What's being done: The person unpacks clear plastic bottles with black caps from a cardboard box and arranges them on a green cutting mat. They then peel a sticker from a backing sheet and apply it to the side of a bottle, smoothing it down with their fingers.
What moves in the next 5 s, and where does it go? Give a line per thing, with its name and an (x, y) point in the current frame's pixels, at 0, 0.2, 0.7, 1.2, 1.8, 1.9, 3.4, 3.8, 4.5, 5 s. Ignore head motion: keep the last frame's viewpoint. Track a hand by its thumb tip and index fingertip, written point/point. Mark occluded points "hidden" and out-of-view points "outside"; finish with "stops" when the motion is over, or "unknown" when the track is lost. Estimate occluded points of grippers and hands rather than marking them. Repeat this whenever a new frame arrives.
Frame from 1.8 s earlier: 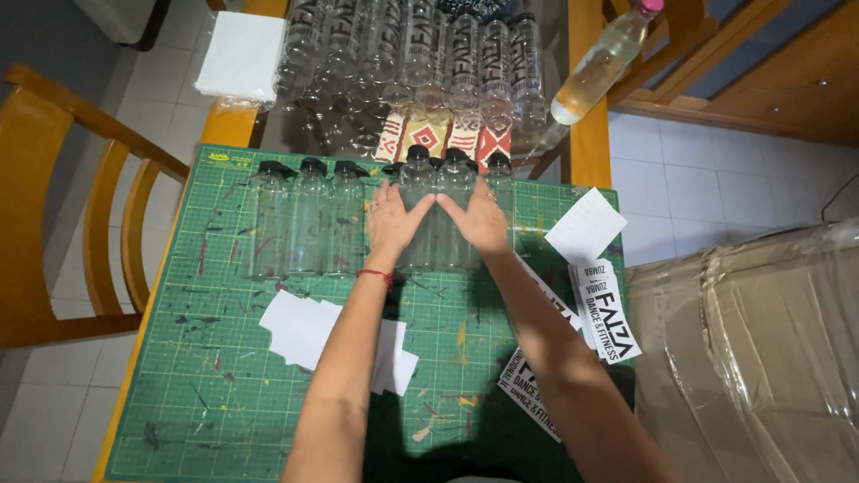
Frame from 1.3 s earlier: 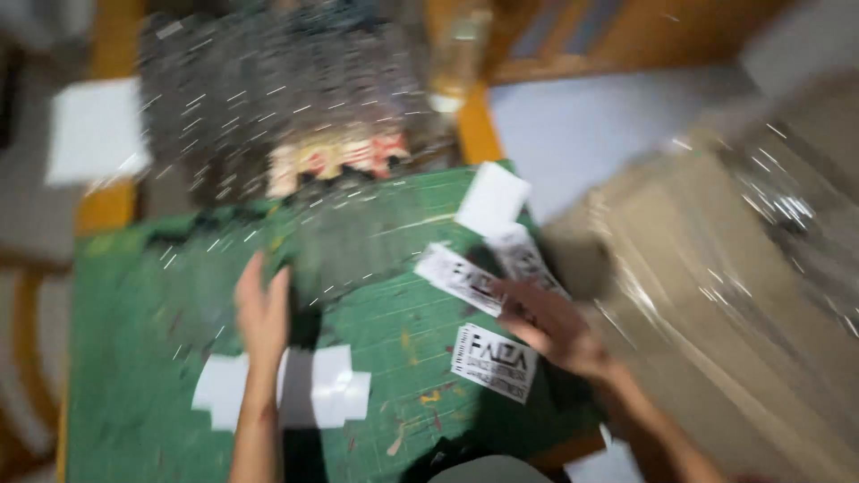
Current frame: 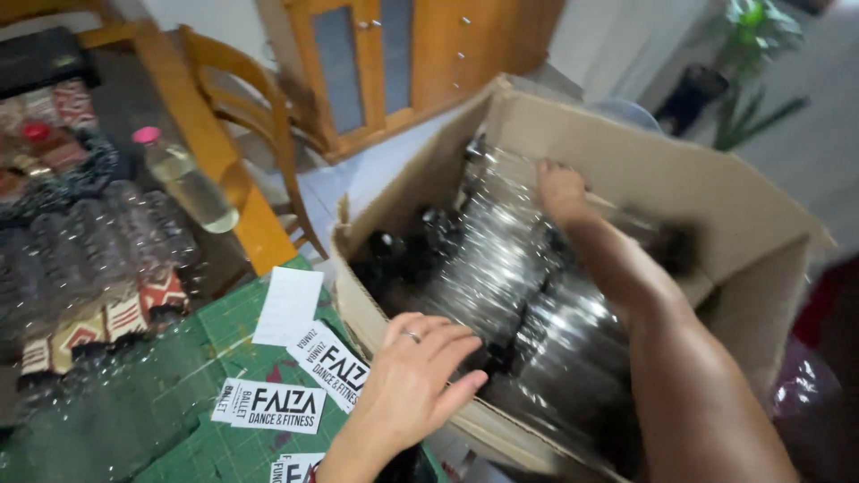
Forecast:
clear bottle with black cap: (530, 181) (528, 180) (586, 147) (442, 314) outside outside outside outside outside outside
black smartphone: hidden hidden (397, 456) (397, 456) (397, 456) (397, 456) (397, 456) (397, 456) (403, 431) (381, 474)
left hand: (486, 375)/(478, 343) (491, 380)/(481, 339) outside/(297, 472) outside outside outside outside outside outside outside
right hand: (546, 187)/(542, 164) (549, 179)/(547, 157) (588, 177)/(607, 145) unknown

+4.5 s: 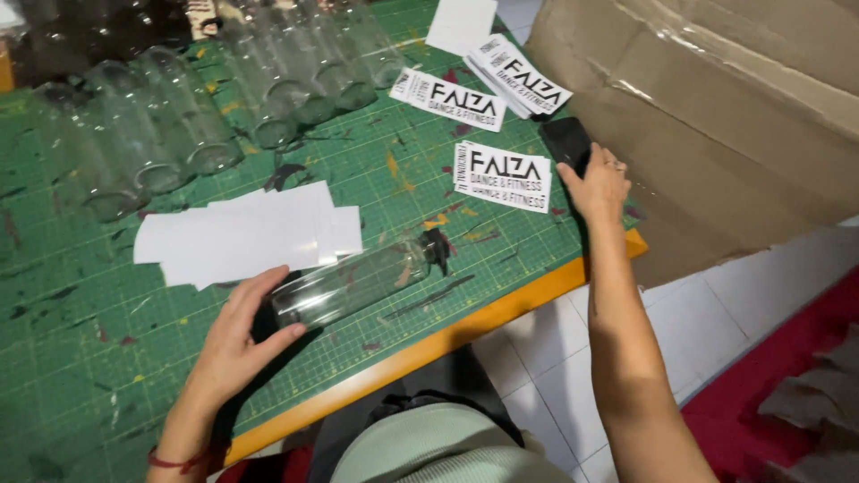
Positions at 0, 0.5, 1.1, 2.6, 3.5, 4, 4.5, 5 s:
clear bottle with black cap: (360, 280) (329, 300) stops
FAIZA logo sticker: (503, 170) (503, 170) (503, 170) (408, 239) (413, 230) (407, 226) (375, 197) (361, 193)
white sticker backing sheet: hidden hidden hidden (403, 243) (404, 236) (396, 233) (362, 201) (348, 196)
black smartphone: (577, 158) (579, 162) (578, 161) (564, 179) stops
left hand: (299, 329)/(287, 272) (279, 325)/(266, 269) (276, 344)/(265, 290) (382, 308)/(366, 254) (382, 304)/(376, 243) (371, 303)/(371, 240) (326, 277)/(353, 214) (316, 274)/(341, 212)
right hand: (561, 164)/(596, 144) (523, 166)/(548, 142) (557, 159)/(617, 140) (393, 275)/(377, 255) (372, 279)/(377, 268) (367, 273)/(371, 267) (344, 243)/(346, 231) (337, 231)/(337, 223)

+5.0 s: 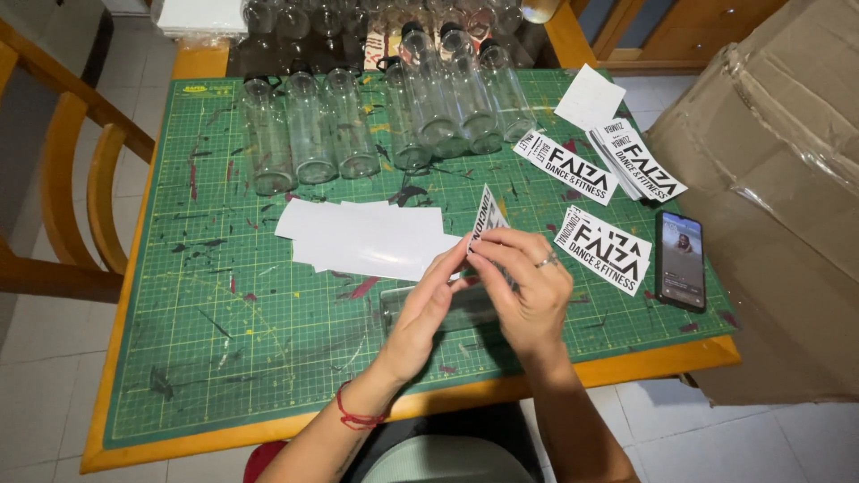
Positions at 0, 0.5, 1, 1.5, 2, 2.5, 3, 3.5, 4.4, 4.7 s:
white sticker backing sheet: (489, 225) (488, 225) (483, 222) (482, 219) (481, 219) (477, 220) (475, 220) (471, 225) (474, 224) (465, 231)
left hand: (446, 284)/(470, 238) (445, 288)/(471, 242) (443, 288)/(468, 241) (443, 289)/(467, 241) (440, 289)/(466, 242) (435, 289)/(465, 244) (434, 290)/(464, 244) (430, 290)/(464, 247) (444, 278)/(455, 242) (439, 261)/(440, 254)
right hand: (471, 252)/(474, 246) (469, 257)/(476, 246) (472, 256)/(474, 246) (469, 255)/(472, 244) (469, 253)/(471, 248) (470, 253)/(471, 247) (465, 253)/(469, 245) (464, 254)/(469, 249) (462, 258)/(461, 254) (456, 260)/(457, 264)

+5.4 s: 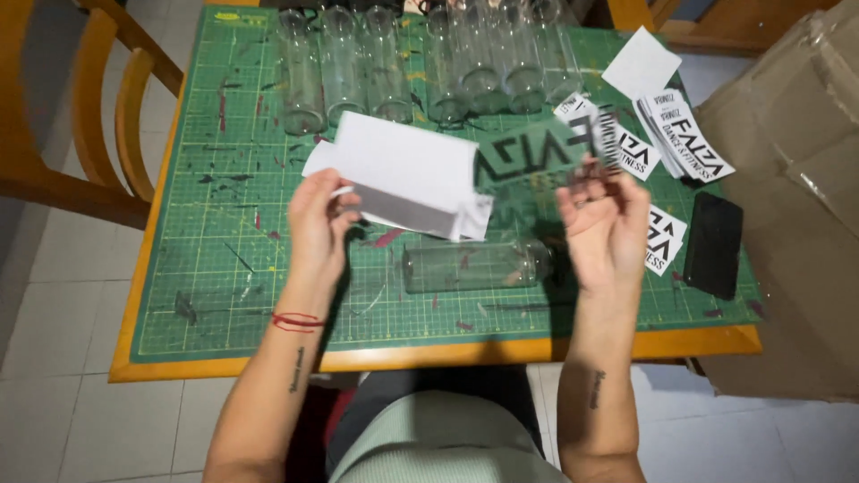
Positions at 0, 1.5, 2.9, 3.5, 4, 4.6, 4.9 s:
FAIZA logo sticker: (544, 150) (483, 275) (474, 264) stops
white sticker backing sheet: (403, 161) (405, 185) stops
left hand: (331, 174)/(335, 174) (422, 275)/(432, 264) (421, 268)/(406, 276) stops
right hand: (624, 175)/(607, 166) (549, 278)/(552, 261) (525, 254)/(531, 257) stops

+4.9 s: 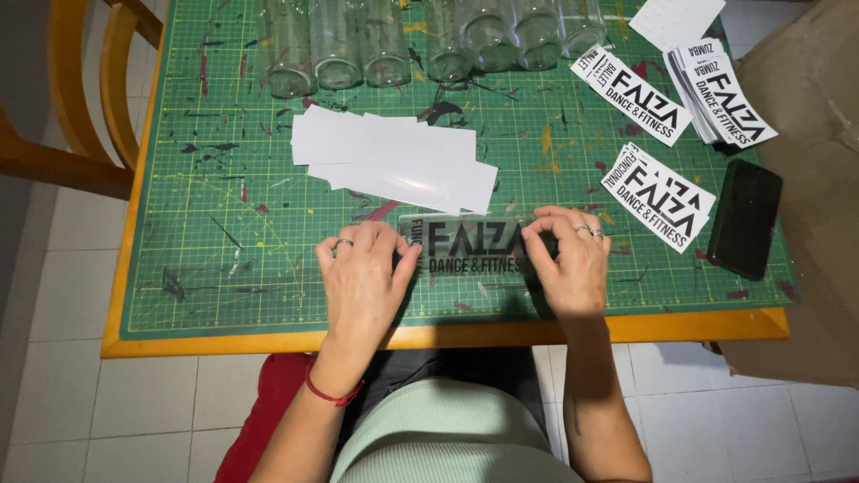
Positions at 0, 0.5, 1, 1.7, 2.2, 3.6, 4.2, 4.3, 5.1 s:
left hand: (419, 249)/(400, 263) (420, 250)/(399, 262) (419, 251)/(400, 263) (421, 249)/(400, 262) (407, 249)/(387, 260) (414, 272)/(410, 207) stops
right hand: (525, 234)/(532, 237) (525, 233)/(532, 236) (524, 231)/(532, 235) (524, 232)/(532, 235) (524, 232)/(532, 234) (425, 284)/(441, 240) (491, 277)/(527, 231) (501, 278)/(546, 232) (397, 278)/(422, 224)

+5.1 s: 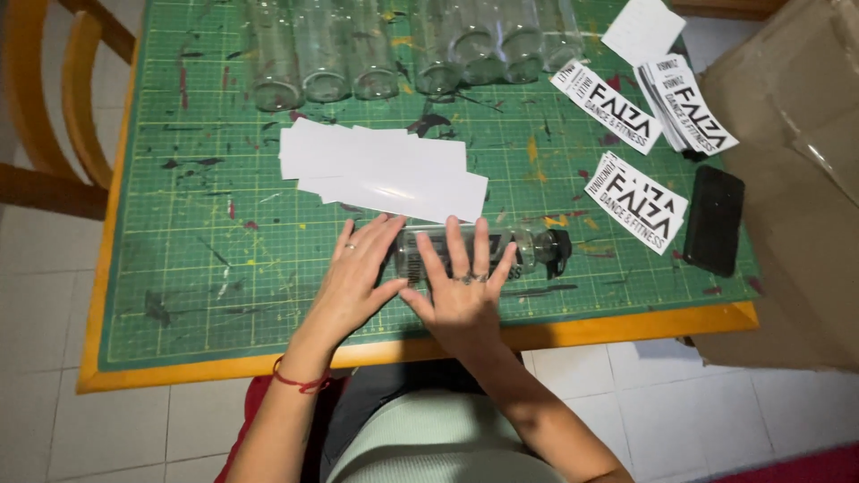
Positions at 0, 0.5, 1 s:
right hand: (396, 291)/(420, 237) (498, 269)/(533, 224) (378, 294)/(410, 232)

